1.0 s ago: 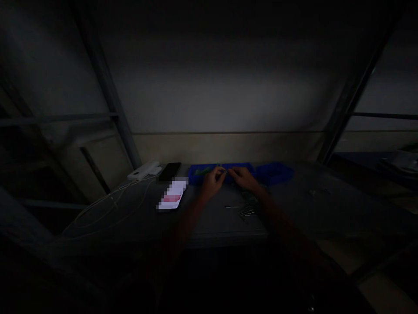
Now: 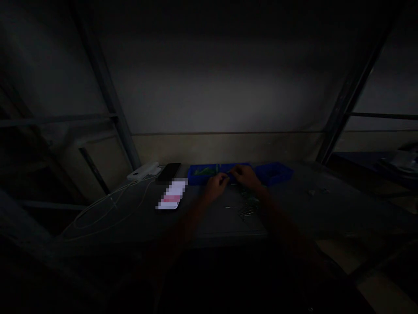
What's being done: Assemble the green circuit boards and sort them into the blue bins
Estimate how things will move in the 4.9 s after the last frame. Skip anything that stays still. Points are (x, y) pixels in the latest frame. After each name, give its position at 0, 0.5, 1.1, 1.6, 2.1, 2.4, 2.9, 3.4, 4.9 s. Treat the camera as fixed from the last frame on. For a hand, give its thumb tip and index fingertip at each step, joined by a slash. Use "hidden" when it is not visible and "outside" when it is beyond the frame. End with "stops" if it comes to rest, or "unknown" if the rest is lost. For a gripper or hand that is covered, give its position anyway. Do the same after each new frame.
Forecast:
left hand: (228, 179)/(228, 178) (231, 188)/(231, 185) (224, 177)/(225, 178) (225, 175)/(225, 172) (223, 173)/(224, 176) (225, 174)/(225, 174) stops
right hand: (232, 171)/(232, 172) (244, 171)/(244, 171) (226, 177)/(225, 175) (227, 174)/(226, 178) (226, 173)/(226, 176) (226, 172)/(226, 175) (227, 171)/(226, 176) stops

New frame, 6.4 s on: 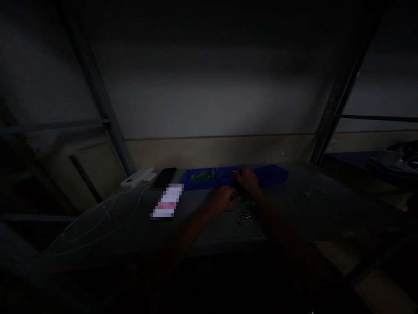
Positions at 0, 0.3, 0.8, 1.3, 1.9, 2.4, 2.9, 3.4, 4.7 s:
left hand: (238, 199)/(237, 196) (236, 199)/(236, 197) (221, 181)/(222, 184) (219, 177)/(219, 181) stops
right hand: (234, 172)/(237, 172) (237, 174)/(237, 173) (231, 174)/(230, 173) (223, 178)/(224, 179) stops

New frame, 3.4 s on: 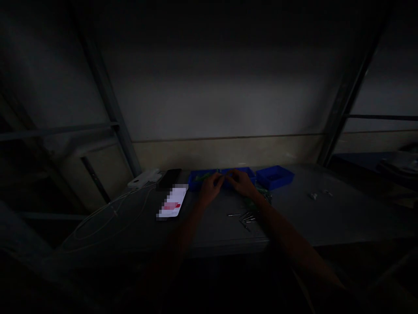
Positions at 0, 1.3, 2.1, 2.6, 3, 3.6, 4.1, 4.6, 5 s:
long metal screw: (233, 215) (233, 215) (233, 215) (235, 212) (223, 184) (223, 178) (222, 179) (224, 177) (225, 176)
left hand: (224, 178)/(224, 179) (223, 177)/(224, 180) (233, 207)/(231, 205) (231, 212)/(231, 212) (223, 187)/(225, 188) (220, 178)/(221, 180) stops
right hand: (227, 177)/(226, 177) (226, 177)/(226, 179) (239, 173)/(240, 174) (242, 177)/(242, 175) (233, 177)/(232, 178) (227, 179)/(226, 183) (226, 179)/(225, 183) (228, 177)/(227, 181) (229, 176)/(229, 182)

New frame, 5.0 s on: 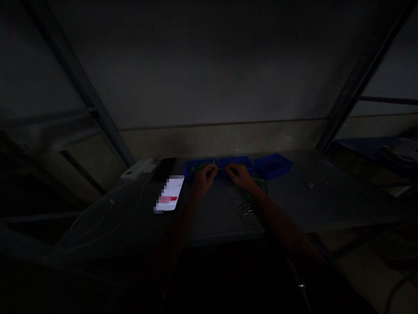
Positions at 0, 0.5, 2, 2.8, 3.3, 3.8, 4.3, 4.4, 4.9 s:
long metal screw: (221, 168) (221, 170) (225, 179) hidden hidden hidden hidden hidden hidden
left hand: (216, 170)/(217, 169) (217, 171)/(218, 170) (226, 179)/(226, 184) (230, 191)/(229, 191) (228, 188)/(229, 189) (221, 174)/(222, 176) (218, 172)/(219, 175) (218, 172)/(218, 175) (216, 171)/(217, 172)
right hand: (225, 169)/(226, 174) (222, 171)/(226, 179) (237, 159)/(240, 170) (241, 157)/(242, 167) (232, 163)/(234, 171) (227, 173)/(226, 175) (226, 172)/(226, 172) stops

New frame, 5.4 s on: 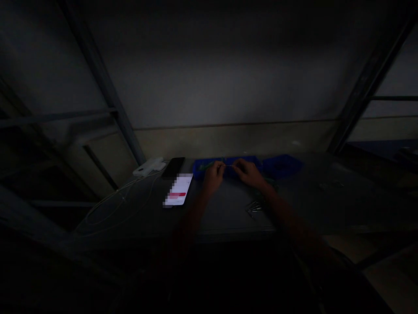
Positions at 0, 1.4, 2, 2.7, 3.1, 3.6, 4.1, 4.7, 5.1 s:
left hand: (224, 166)/(226, 167) (251, 199)/(247, 193) (243, 197)/(243, 197) (230, 172)/(231, 174) (230, 171)/(230, 171) (229, 169)/(230, 170) stops
right hand: (233, 167)/(233, 168) (269, 155)/(269, 158) (271, 157)/(272, 158) (237, 173)/(235, 174) (237, 168)/(237, 173) (236, 168)/(238, 173) (236, 168)/(236, 170) stops

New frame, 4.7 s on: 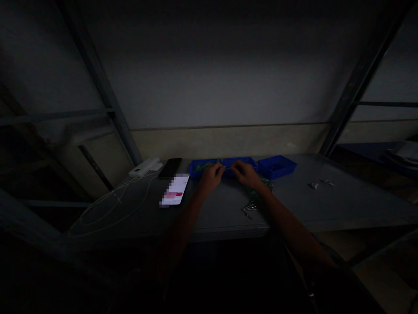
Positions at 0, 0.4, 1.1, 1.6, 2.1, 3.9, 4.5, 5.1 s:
right hand: (231, 168)/(231, 170) (232, 168)/(232, 169) (232, 168)/(232, 170) (232, 167)/(232, 168) (231, 168)/(231, 169) (240, 160)/(238, 169) (238, 165)/(238, 164) (235, 162)/(235, 171)

